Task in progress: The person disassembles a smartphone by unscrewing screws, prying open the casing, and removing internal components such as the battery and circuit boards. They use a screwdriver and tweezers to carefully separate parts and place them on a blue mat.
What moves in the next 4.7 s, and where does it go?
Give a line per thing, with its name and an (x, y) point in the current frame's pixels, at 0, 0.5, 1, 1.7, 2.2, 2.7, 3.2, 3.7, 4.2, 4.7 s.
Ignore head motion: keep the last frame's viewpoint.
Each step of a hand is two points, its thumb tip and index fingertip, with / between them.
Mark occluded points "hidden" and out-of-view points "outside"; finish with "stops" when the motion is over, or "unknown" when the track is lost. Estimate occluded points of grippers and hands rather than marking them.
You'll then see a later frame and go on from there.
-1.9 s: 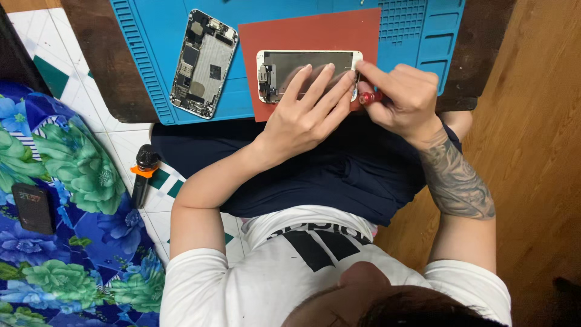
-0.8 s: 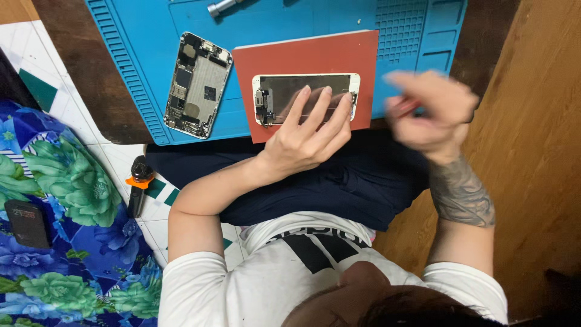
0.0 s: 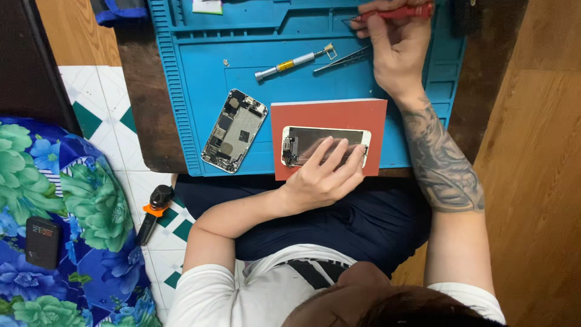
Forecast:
red precision screwdriver: (396, 14) (473, 119) (409, 171) (400, 180) (398, 181) (399, 182) (427, 171) (418, 155) (402, 161) (395, 158)
left hand: (358, 168)/(357, 162) (362, 170)/(357, 167) (362, 174)/(359, 163) (358, 176)/(356, 175) (357, 174)/(354, 174) (357, 173)/(354, 174) (366, 176)/(362, 162) (363, 172)/(359, 155) stops
right hand: (374, 15)/(372, 8) (461, 113)/(473, 109) (406, 173)/(416, 168) (397, 182)/(406, 175) (392, 183)/(403, 176) (391, 182)/(402, 177) (418, 176)/(434, 159) (400, 155)/(466, 158) (384, 162)/(440, 172) (371, 162)/(409, 160)

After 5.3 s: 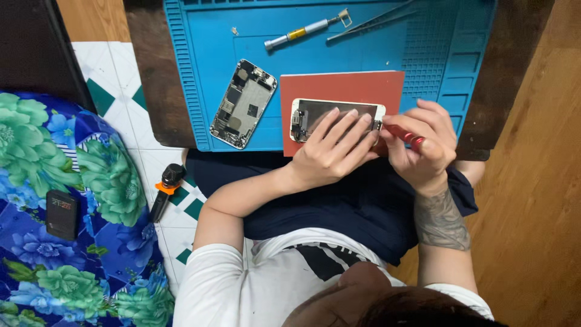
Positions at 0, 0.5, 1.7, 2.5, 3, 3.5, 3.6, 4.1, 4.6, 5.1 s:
red precision screwdriver: (403, 135) (459, 124) (450, 106) (419, 100) (420, 98) (440, 68) (409, 46) (370, 44) (385, 38) (331, 2)
left hand: (378, 151)/(374, 133) (377, 158)/(371, 134) (380, 151)/(380, 132) (379, 141)/(378, 129) (377, 131)/(380, 125) (376, 142)/(374, 130) (374, 144)/(373, 132) (368, 151)/(367, 134) stops
right hand: (378, 135)/(411, 131) (439, 110)/(495, 112) (436, 96)/(472, 88) (406, 96)/(417, 90) (407, 93)/(414, 93) (403, 60)/(427, 61) (370, 52)/(390, 40) (334, 45)/(351, 43) (356, 32)/(377, 27) (310, 5)/outside

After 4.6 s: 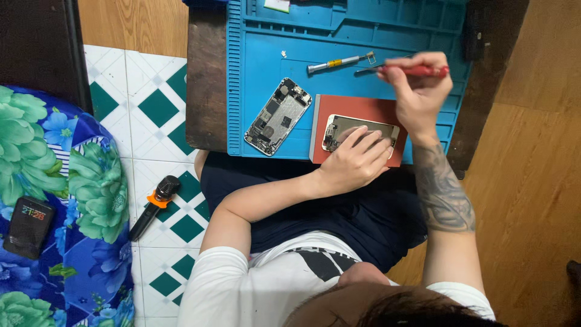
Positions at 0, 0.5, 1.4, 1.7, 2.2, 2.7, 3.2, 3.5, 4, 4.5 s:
red precision screwdriver: (413, 71) (377, 41) (432, 145) (431, 147) (431, 148) (432, 148) (432, 146) (431, 149) (439, 164) (429, 162)
left hand: (387, 163)/(389, 148) (387, 160)/(388, 148) (383, 159)/(386, 146) (385, 156)/(387, 151) (385, 152)/(388, 152) (385, 152)/(387, 150) (385, 150)/(388, 150) (384, 150)/(388, 148) (390, 156)/(386, 150) (389, 156)/(387, 150)
right hand: (391, 65)/(408, 63) (360, 41)/(369, 37) (440, 144)/(439, 137) (432, 147)/(433, 142) (434, 148)/(434, 143) (433, 150)/(433, 143) (434, 148)/(433, 141) (433, 150)/(432, 143) (429, 158)/(477, 164) (418, 165)/(465, 172)

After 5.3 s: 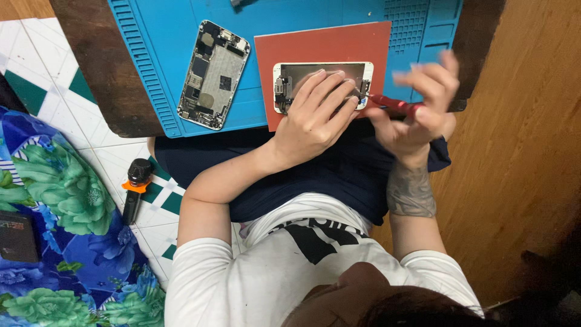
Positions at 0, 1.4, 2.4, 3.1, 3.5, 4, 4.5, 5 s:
red precision screwdriver: (396, 105) (420, 130) (401, 111) (405, 86) (396, 67) (489, 138) stops
white phone screen assembly: (322, 87) (329, 80) (321, 87) (308, 83) (308, 83) (310, 93) (391, 58) outside
open phone body with circuit board: (213, 75) (213, 75) (213, 75) (213, 75) (209, 70) (210, 82) (314, 87) (339, 85)
left hand: (356, 106)/(354, 99) (295, 89)/(298, 68) (320, 81)/(313, 81) (282, 156)/(281, 158) (227, 107)/(179, 82) (227, 114)/(163, 104) (315, 129)/(282, 99) (324, 118)/(337, 53)
right hand: (369, 117)/(411, 107) (395, 84)/(376, 79) (360, 74)/(368, 79) (404, 62)/(405, 53) (392, 52)/(398, 36) (311, 129)/(313, 85) (379, 80)/(417, 54) outside

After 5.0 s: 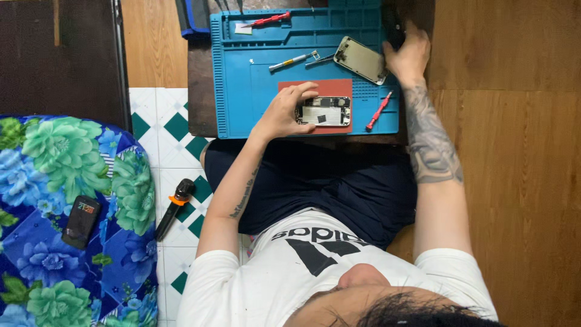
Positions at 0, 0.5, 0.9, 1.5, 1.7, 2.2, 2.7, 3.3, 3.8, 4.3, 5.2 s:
white phone screen assembly: (361, 60) (361, 60) (361, 60) (361, 60) (361, 60) (361, 60) (361, 60) (361, 60) (361, 60) (352, 54) (303, 126)
black phone battery: (395, 32) (359, 85) (326, 119) (319, 116) (321, 117) (321, 115) (321, 115) (323, 115) (322, 116) (321, 117) (318, 118)
left hand: (313, 126)/(316, 85) (312, 130)/(303, 97) (308, 120)/(310, 113) (310, 121)/(306, 106) (312, 123)/(306, 113) (311, 116)/(306, 103) (317, 123)/(308, 110) (318, 122)/(309, 110) (319, 122)/(308, 111) (317, 123)/(307, 111) (308, 148)/(309, 111)
right hand: (385, 42)/(409, 18) (376, 90)/(382, 80) (339, 114)/(347, 105) (335, 108)/(339, 109) (332, 108)/(336, 108) (333, 116)/(340, 106) (338, 104)/(340, 106) (332, 101)/(339, 100) (330, 100)/(339, 99) (342, 76)/(353, 68) (297, 126)/(306, 135)

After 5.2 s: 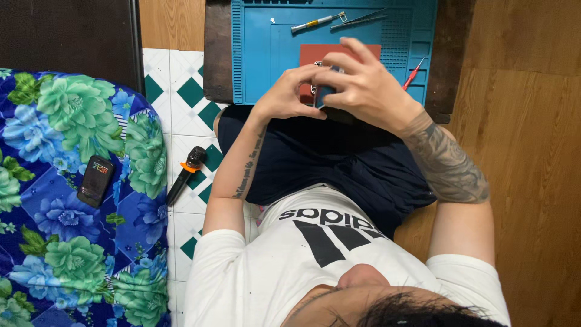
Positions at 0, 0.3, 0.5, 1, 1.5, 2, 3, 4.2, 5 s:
white phone screen assembly: (329, 86) (334, 83) (340, 103) (341, 111) (342, 114) (342, 119) (310, 65) (321, 67) (326, 67)
open phone body with circuit board: (316, 77) (316, 77) (316, 77) (316, 77) (316, 77) (316, 77) (334, 65) (341, 67) (345, 69)
left hand: (330, 114)/(334, 73) (323, 101)/(315, 55) (328, 119)/(325, 70) (331, 128)/(306, 68) (333, 131)/(305, 72) (328, 132)/(339, 92) (323, 89)/(320, 50) stops
right hand: (322, 87)/(331, 98) (351, 111)/(369, 62) (366, 106)/(372, 81) (370, 113)/(368, 103) (354, 120)/(364, 98) (379, 113)/(363, 101) (327, 82)/(329, 69) (330, 79)/(324, 67) (329, 78)/(326, 72)

